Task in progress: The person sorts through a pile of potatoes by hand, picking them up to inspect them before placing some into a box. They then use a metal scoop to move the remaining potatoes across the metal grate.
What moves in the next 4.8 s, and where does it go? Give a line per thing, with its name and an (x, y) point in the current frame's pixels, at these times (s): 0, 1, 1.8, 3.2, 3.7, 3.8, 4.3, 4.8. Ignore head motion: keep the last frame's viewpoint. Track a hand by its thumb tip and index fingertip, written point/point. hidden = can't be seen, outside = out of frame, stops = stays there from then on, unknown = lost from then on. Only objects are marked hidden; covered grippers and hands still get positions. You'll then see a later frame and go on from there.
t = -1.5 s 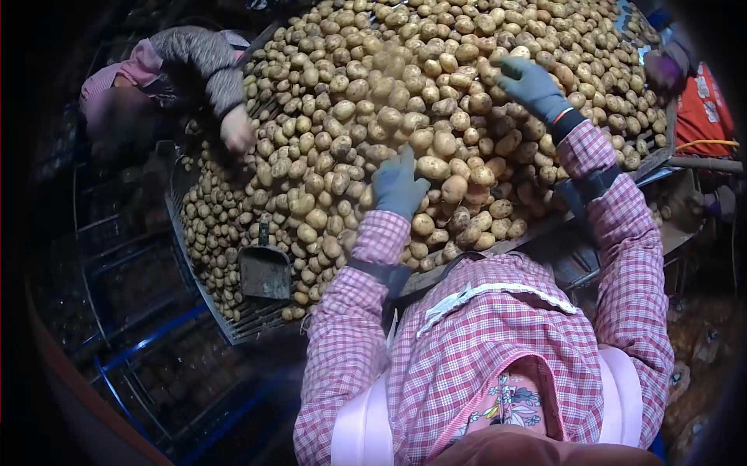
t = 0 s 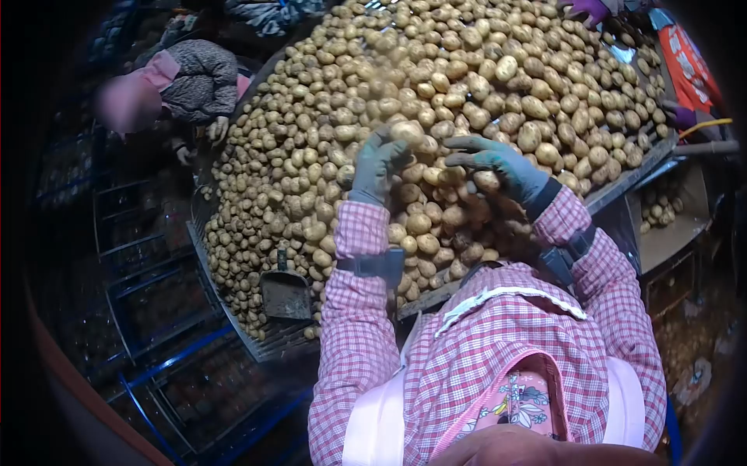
oblong tan potato: (487, 181) hidden (544, 112) (606, 184) hidden hidden hidden hidden
oval yellow potato: hidden hidden hidden hidden (433, 179) (433, 179) (410, 174) (419, 160)
left hand: (404, 144)/(400, 127) (507, 173)/(502, 136) (409, 171)/(399, 154) (401, 185)/(401, 176) (362, 195)/(358, 183) (347, 207)/(338, 196) (408, 189)/(393, 169) (343, 190)/(315, 188)
right hand: (470, 175)/(454, 159) (609, 166)/(603, 155) (544, 90)/(527, 95) (605, 154)/(592, 135) (596, 151)/(591, 129) (510, 165)/(500, 148) (434, 145)/(435, 137) (430, 158)/(435, 149)

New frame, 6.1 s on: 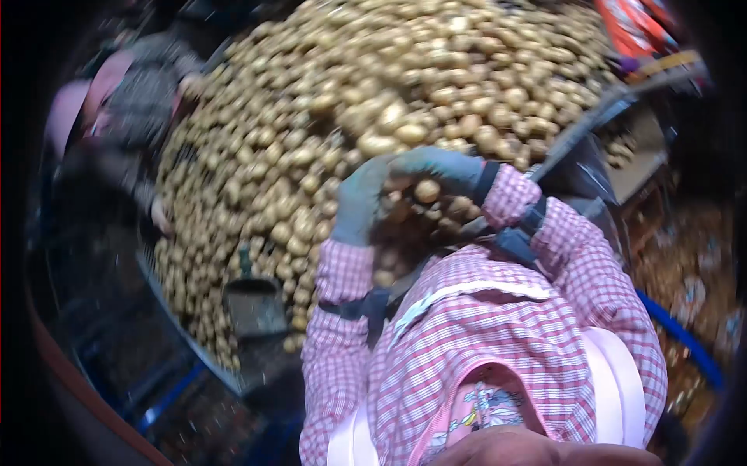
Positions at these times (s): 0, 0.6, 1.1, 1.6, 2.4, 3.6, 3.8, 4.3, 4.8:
pale yellow potato: hidden hidden (299, 221) (314, 263) (401, 227) hidden hidden hidden hidden
small brown potato: hidden hidden (386, 217) (383, 236) (434, 239) hidden hidden hidden hidden
left hand: (382, 170)/(384, 152) (425, 196)/(429, 185) (309, 223)/(295, 215) (316, 267)/(307, 257) (366, 220)/(370, 218) (316, 237)/(301, 228) (295, 242)/(283, 233) (340, 264)/(334, 248) (347, 231)/(362, 221)
right hand: (397, 171)/(385, 178) (623, 106)/(619, 99) (361, 179)/(354, 181) (379, 241)/(355, 233) (404, 217)/(389, 221) (330, 203)/(326, 199) (283, 220)/(271, 205) (298, 187)/(297, 176) (377, 217)/(364, 214)

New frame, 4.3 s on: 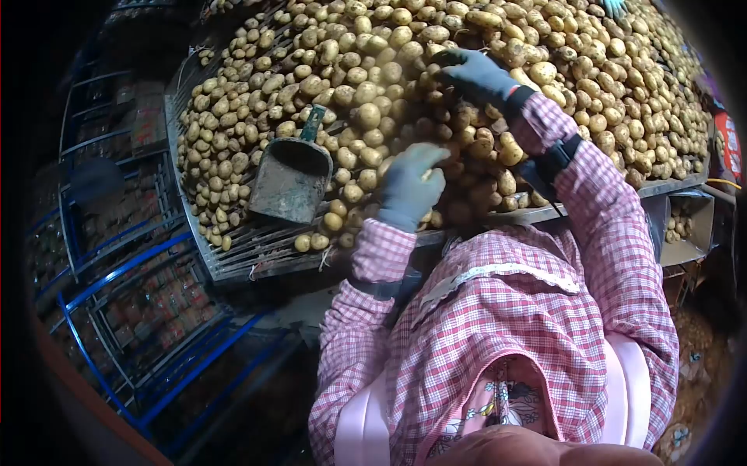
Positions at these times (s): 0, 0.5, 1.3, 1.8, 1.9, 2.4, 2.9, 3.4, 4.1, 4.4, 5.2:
round yellow potato: hidden (464, 176) (594, 193) hidden hidden hidden hidden hidden hidden hidden hidden
left hand: (441, 172)/(442, 152) (477, 140)/(489, 141) (624, 166)/(618, 148) (579, 109)/(572, 100) (565, 100)/(554, 83) (521, 113)/(506, 62) (580, 59)/(546, 7) (616, 23)/outside outside (598, 17)/outside (532, 48)/(512, 31)
right hand: (436, 72)/(432, 65) (527, 143)/(505, 133) (602, 171)/(584, 161) (702, 207)/(709, 197) (670, 175)/(668, 154) (551, 182)/(535, 151) (590, 114)/(571, 90) (623, 60)/(614, 56) (689, 76)/(681, 70) (652, 42)/(651, 38) (659, 52)/(662, 50)

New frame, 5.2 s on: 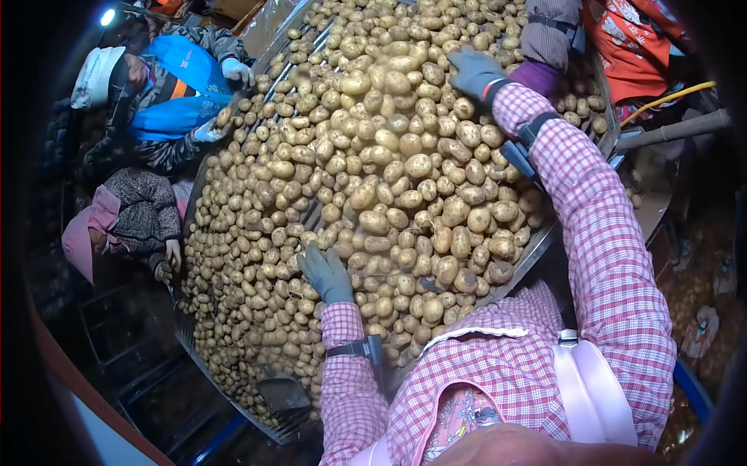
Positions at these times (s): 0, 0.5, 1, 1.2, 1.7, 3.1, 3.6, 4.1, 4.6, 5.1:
dirty brown potato: hidden (500, 132) (503, 177) (503, 198) (596, 315) hidden hidden hidden hidden hidden
oblong blemished potato: hidden hidden hidden (467, 175) (601, 278) hidden hidden hidden hidden hidden
oval pale potato: hidden hidden hidden hidden hidden hidden (442, 169) (511, 191) (503, 200) (515, 203)
oblong tan potato: hidden hidden hidden hidden hidden hidden hidden hidden (406, 146) (430, 95)
left hand: (331, 251)/(313, 243) (331, 251)/(313, 243) (331, 250)/(314, 241) (332, 249)/(313, 240) (332, 251)/(315, 243) (378, 204)/(362, 186) (351, 155)/(344, 143) (369, 94)/(360, 79) (403, 131)/(404, 118) (435, 102)/(431, 80)
right hand: (448, 74)/(453, 58) (485, 111)/(477, 113) (462, 152)/(456, 137) (487, 188)/(465, 166) (603, 291)/(600, 267) (426, 180)/(422, 169) (451, 148)/(431, 155) (496, 168)/(481, 159) (484, 168)/(469, 172) (505, 176)/(480, 168)

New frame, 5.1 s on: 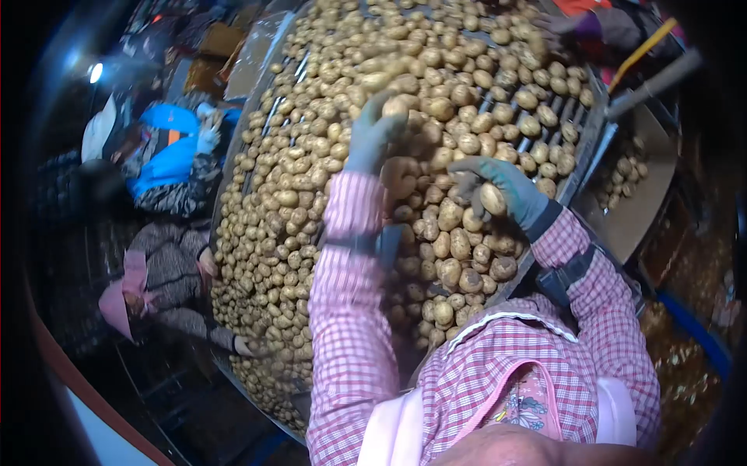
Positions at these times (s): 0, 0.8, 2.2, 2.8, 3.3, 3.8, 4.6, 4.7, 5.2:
pale yellow potato: hidden hidden hidden (323, 144) (402, 203) (635, 168) hidden hidden hidden
small yellow potato: hidden hidden (322, 222) (321, 168) hidden hidden hidden hidden hidden
left hand: (400, 116)/(395, 94) (447, 188)/(440, 170) (325, 213)/(325, 199) (319, 147)/(323, 134) (405, 206)/(386, 182) (345, 277)/(341, 264) (329, 199)/(318, 188) (346, 217)/(335, 204) (443, 277)/(443, 259)
right hand: (475, 175)/(453, 171) (521, 135)/(514, 125) (332, 166)/(328, 154) (358, 141)/(356, 144) (402, 189)/(387, 186) (639, 157)/(624, 152) (479, 230)/(474, 217) (478, 232)/(467, 210) (503, 183)/(486, 197)

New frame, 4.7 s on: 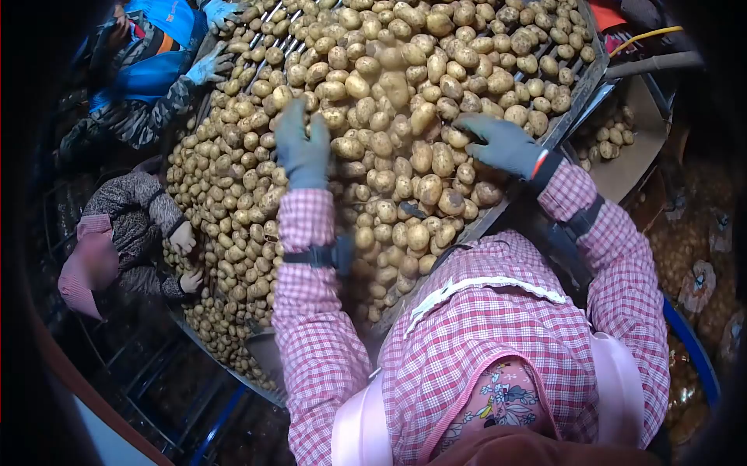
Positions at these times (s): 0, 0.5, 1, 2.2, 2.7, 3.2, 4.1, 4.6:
oval yellow potato: hidden (507, 114) hidden (521, 146) (459, 269) (585, 214) hidden hidden
large pale potato: hidden hidden hidden hidden (403, 232) (596, 189) hidden hidden
left hand: (319, 114)/(308, 99) (425, 192)/(427, 172) (369, 195)/(365, 176) (343, 250)/(338, 238) (399, 244)/(403, 227) (361, 276)/(361, 263) (342, 289)/(303, 277) (354, 201)/(321, 176)
right hand: (470, 146)/(459, 122) (507, 94)/(485, 106) (536, 133)/(529, 126) (504, 120)/(489, 107) (438, 251)/(425, 251) (591, 201)/(589, 188) (366, 317)/(352, 301) (372, 174)/(366, 168)

